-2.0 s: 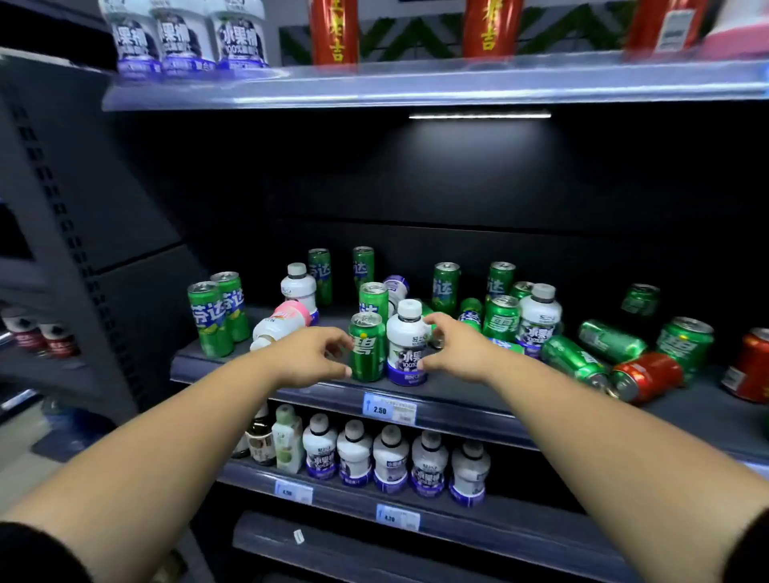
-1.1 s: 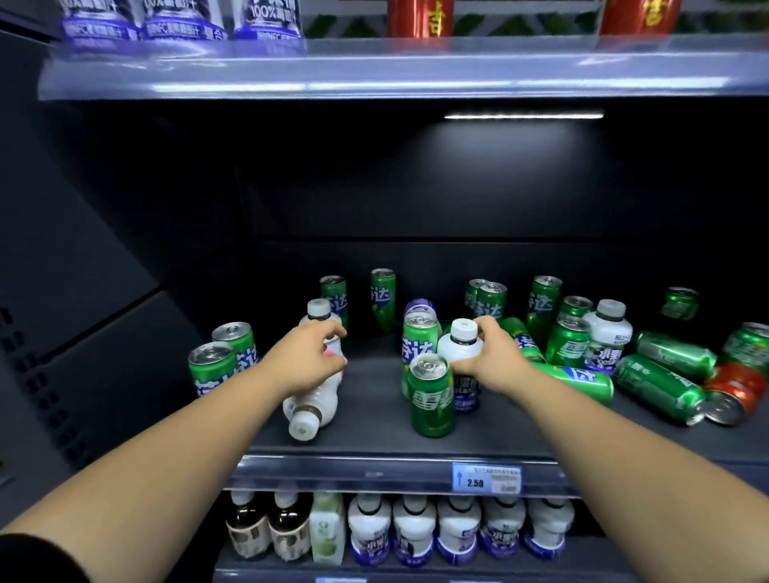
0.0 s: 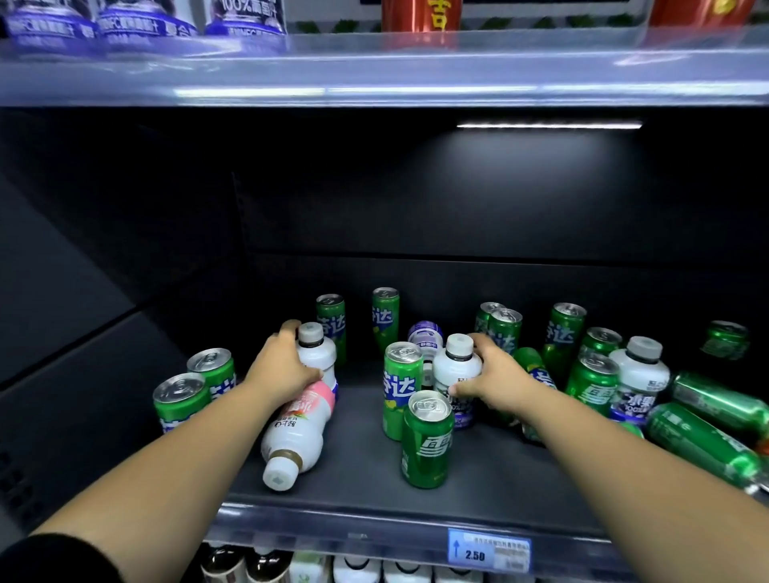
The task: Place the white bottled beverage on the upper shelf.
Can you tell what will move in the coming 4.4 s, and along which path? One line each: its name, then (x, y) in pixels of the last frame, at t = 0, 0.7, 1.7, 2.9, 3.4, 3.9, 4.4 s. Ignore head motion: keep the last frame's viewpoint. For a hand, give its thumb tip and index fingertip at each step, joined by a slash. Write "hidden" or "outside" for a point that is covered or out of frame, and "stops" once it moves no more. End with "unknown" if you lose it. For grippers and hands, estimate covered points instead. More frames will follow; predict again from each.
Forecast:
white bottle with purple label: (316, 358) (328, 339) (458, 262) outside outside outside outside
white bottle with purple label: (457, 379) (458, 356) (619, 286) outside outside outside outside
red can with yellow characters: (422, 18) (422, 18) (422, 18) (422, 18) (422, 18) (422, 18) outside
red can with yellow characters: (700, 14) (700, 14) (700, 14) (700, 14) (700, 14) (700, 14) outside
left hand: (321, 374)/(304, 331) (346, 350)/(324, 309) (559, 263)/(474, 169) outside outside outside outside
right hand: (452, 395)/(459, 347) (449, 369)/(461, 322) (615, 294)/(663, 201) outside outside outside outside

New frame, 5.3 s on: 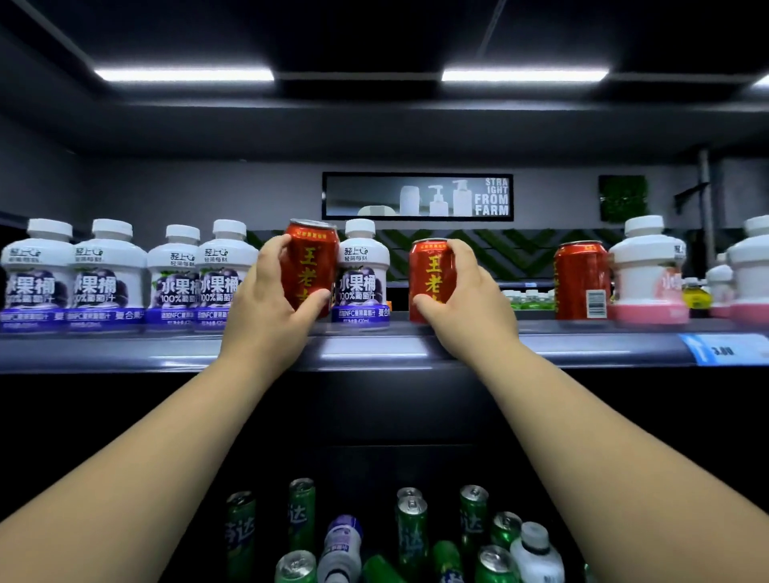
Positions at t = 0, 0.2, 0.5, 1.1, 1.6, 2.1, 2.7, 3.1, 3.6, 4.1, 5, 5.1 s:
red can with yellow characters: (309, 266) (340, 238) (461, 249) (490, 277) (493, 280) stops
red can with yellow characters: (433, 279) (460, 262) (549, 261) (539, 278) (540, 281) (544, 276) stops
white bottle with pink peach label: (648, 270) (648, 270) (648, 270) (648, 270) (648, 270) (648, 270) (668, 272) (691, 270) (737, 236) outside outside outside
white bottle with pink peach label: (751, 272) (751, 272) (751, 272) (751, 272) (751, 272) (751, 272) (737, 271) (733, 268) outside outside outside outside
left hand: (324, 291)/(287, 237) (357, 266)/(312, 205) (481, 269)/(442, 214) (502, 286)/(466, 243) (509, 298)/(473, 243) (687, 326)/(668, 265) (712, 292)/(646, 240) (735, 296)/(669, 232) outside/(712, 228) outside outside outside
right hand: (420, 292)/(452, 240) (447, 273)/(486, 222) (534, 274)/(577, 218) (531, 293)/(560, 238) (536, 299)/(567, 254) (731, 323)/(756, 283) (752, 304)/outside (755, 300)/outside outside outside outside outside

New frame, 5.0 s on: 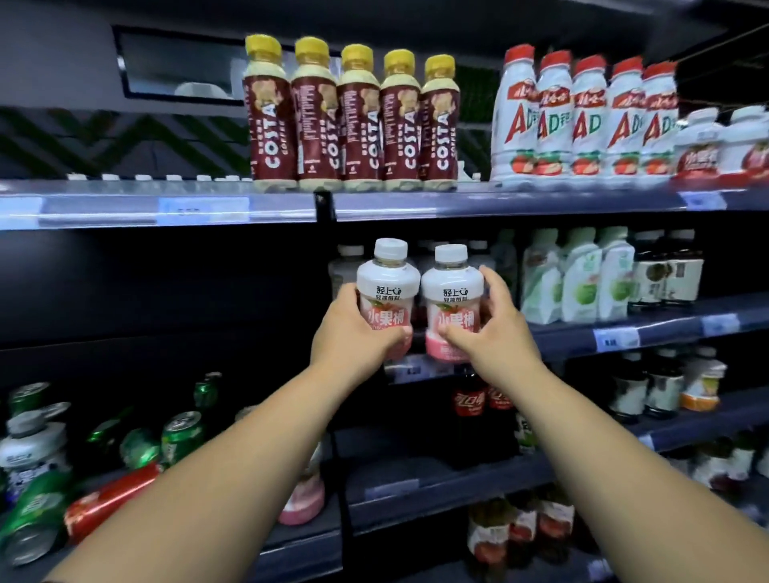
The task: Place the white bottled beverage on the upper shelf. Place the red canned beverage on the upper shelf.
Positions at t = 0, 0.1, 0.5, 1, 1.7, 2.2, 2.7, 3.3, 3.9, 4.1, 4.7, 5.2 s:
red can with yellow characters: outside outside outside outside outside outside outside outside outside (60, 131) (76, 132) (77, 134)
red can with yellow characters: outside outside outside outside outside outside outside outside (49, 131) (128, 133) stops
white bottle with pink peach label: (388, 298) (407, 293) (432, 291) (460, 289) (470, 289) hidden hidden hidden hidden hidden hidden hidden
white bottle with pink peach label: (452, 302) (467, 290) (477, 289) (503, 288) (518, 279) hidden hidden hidden hidden hidden hidden hidden
left hand: (413, 332)/(375, 300) (431, 326)/(393, 296) (459, 317)/(414, 305) (492, 318)/(438, 303) (458, 313)/(433, 299) (203, 244)/(194, 232) outside outside outside (85, 158)/(24, 96) (106, 164)/(32, 83) (95, 155)/(24, 80)
right hand: (437, 325)/(474, 266) (457, 313)/(486, 262) (468, 305)/(498, 268) (499, 302)/(522, 277) (487, 306)/(502, 282) (294, 232)/(291, 189) outside outside (21, 160)/(92, 118) (94, 160)/(166, 116) (121, 154)/(180, 90) (126, 156)/(174, 99)

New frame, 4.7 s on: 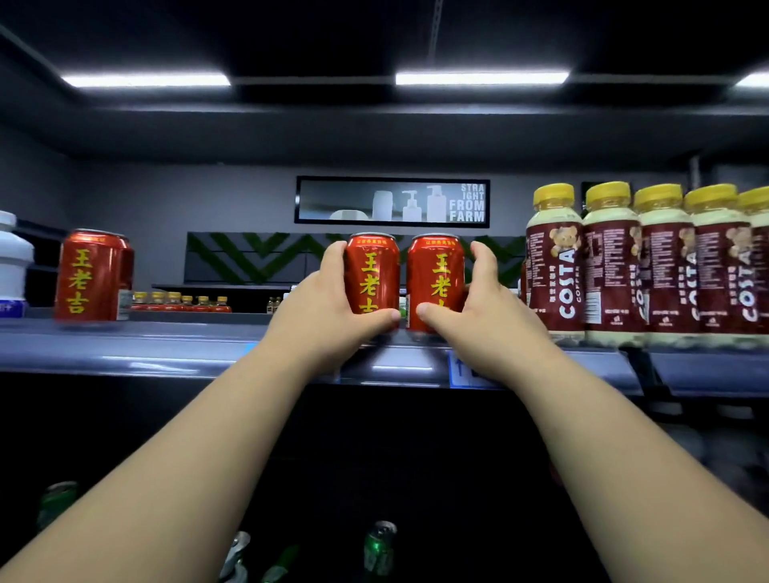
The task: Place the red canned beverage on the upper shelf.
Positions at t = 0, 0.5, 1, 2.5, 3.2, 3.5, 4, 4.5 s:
red can with yellow characters: (94, 276) (94, 276) (94, 276) (105, 271) (285, 278) (314, 280) (315, 280) (310, 293)
red can with yellow characters: (435, 282) (433, 284) (431, 283) (292, 281) (406, 282) (418, 282) (428, 283) (436, 277)
left hand: (400, 312)/(350, 240) (391, 303)/(347, 238) (394, 304)/(348, 236) (75, 308)/(71, 252) (297, 306)/(266, 255) (326, 304)/(292, 264) (328, 304)/(284, 251) (341, 509)/(323, 406)
right hand: (418, 304)/(472, 240) (421, 306)/(465, 248) (421, 306)/(459, 253) (72, 305)/(141, 268) (401, 310)/(441, 240) (409, 306)/(448, 239) (414, 306)/(462, 243) (413, 541)/(438, 440)

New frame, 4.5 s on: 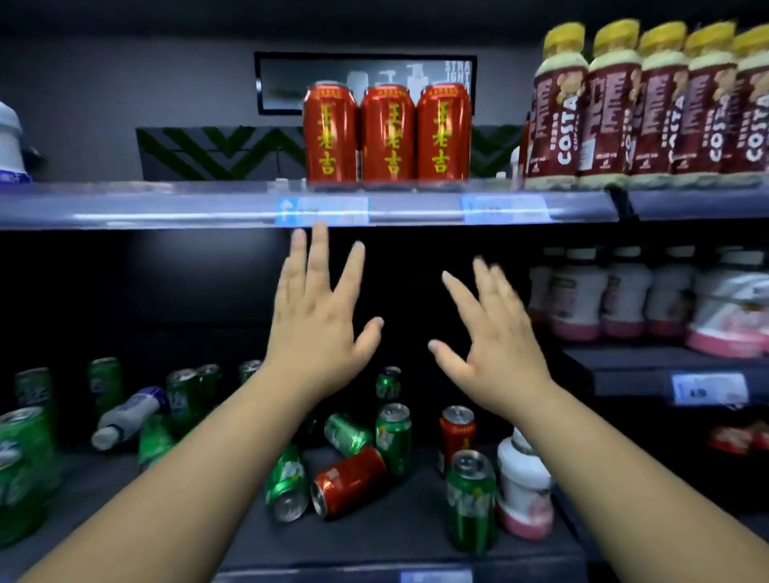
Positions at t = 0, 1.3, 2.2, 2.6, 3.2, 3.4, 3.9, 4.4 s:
red can with yellow characters: (350, 482) (363, 468) (363, 444) (316, 393) (65, 153) (70, 118) (134, 138) (177, 136)
red can with yellow characters: (457, 438) (453, 444) (421, 427) (394, 385) (227, 178) (199, 133) (235, 144) (250, 140)
left hand: (378, 321)/(353, 249) (369, 483)/(362, 425) (375, 439)/(368, 396) (333, 370)/(336, 310) (101, 107)/(118, 47) (96, 70)/(95, 25) (147, 101)/(141, 71) (185, 112)/(187, 95)
right hand: (433, 341)/(450, 272) (457, 445)/(440, 406) (424, 417)/(418, 381) (382, 363)/(381, 309) (184, 108)/(207, 66) (151, 61)/(174, 27) (198, 94)/(217, 83) (215, 96)/(225, 82)

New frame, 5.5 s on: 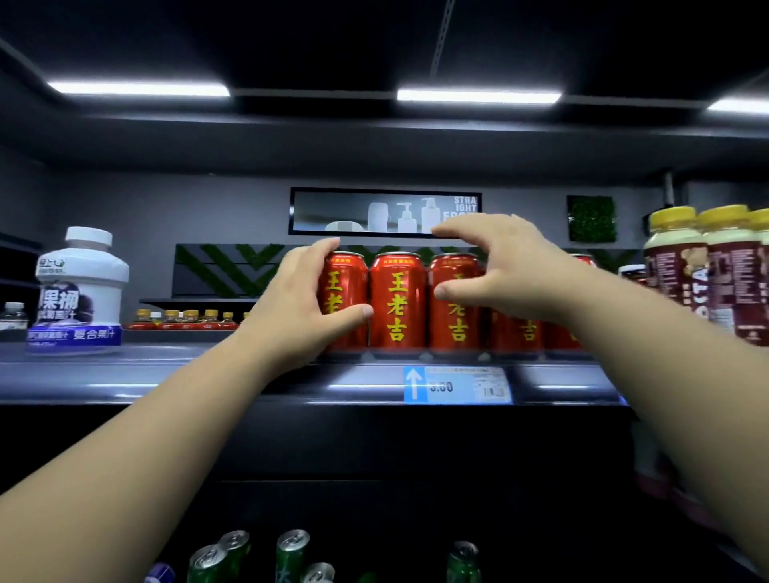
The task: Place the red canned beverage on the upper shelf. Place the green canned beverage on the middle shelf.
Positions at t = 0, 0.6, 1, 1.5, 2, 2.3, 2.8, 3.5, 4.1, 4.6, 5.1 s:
left hand: (370, 307)/(337, 238) (506, 356)/(479, 300) (501, 383)/(468, 322) outside outside outside outside outside/(38, 548) outside outside outside
right hand: (431, 287)/(431, 227) (551, 323)/(580, 253) (541, 346)/(577, 280) outside outside outside outside outside/(77, 580) outside outside outside

